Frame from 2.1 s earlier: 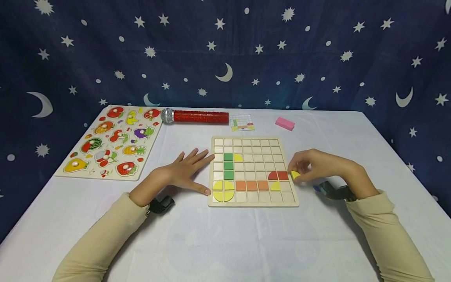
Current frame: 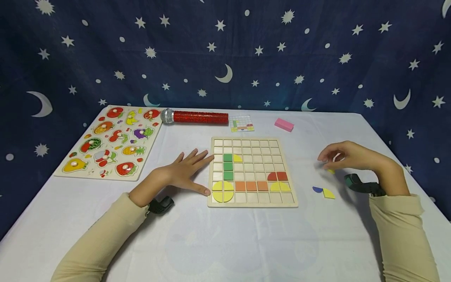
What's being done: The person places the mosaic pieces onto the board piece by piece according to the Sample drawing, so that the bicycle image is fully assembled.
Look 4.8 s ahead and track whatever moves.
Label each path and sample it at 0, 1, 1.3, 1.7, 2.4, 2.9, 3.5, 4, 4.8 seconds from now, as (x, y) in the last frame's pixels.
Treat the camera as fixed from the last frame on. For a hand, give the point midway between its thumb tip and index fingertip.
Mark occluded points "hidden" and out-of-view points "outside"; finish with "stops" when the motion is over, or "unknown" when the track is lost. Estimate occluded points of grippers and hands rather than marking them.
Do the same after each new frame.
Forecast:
yellow quarter-circle mosaic piece: (330, 171) (323, 165) (318, 164) (308, 169) (286, 182) (280, 193) (277, 197) stops
right hand: (325, 166) (322, 168) (317, 168) (307, 173) (288, 188) (282, 199) (282, 200) (286, 195) (318, 174)

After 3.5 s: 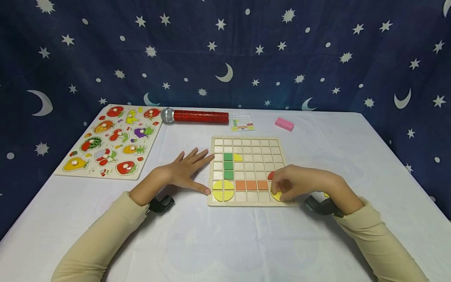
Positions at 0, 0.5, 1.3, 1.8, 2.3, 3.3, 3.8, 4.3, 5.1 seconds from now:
yellow quarter-circle mosaic piece: (327, 195) (327, 195) (327, 195) (327, 195) (323, 185) (312, 170) (306, 174) (292, 185) (286, 195)
right hand: (282, 199) (287, 194) (318, 173) (325, 184) (321, 179) (314, 174) (308, 177) (295, 189) (289, 197)

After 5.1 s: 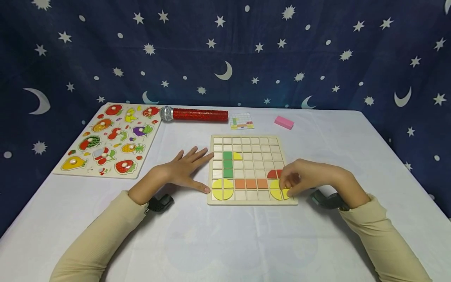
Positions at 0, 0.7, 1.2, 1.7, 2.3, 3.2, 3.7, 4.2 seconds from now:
blue semicircle mosaic piece: hidden hidden hidden (312, 182) (297, 171) (295, 172) (280, 179) hidden
right hand: (288, 195) (290, 197) (298, 189) (310, 185) (300, 175) (298, 177) (281, 185) unknown

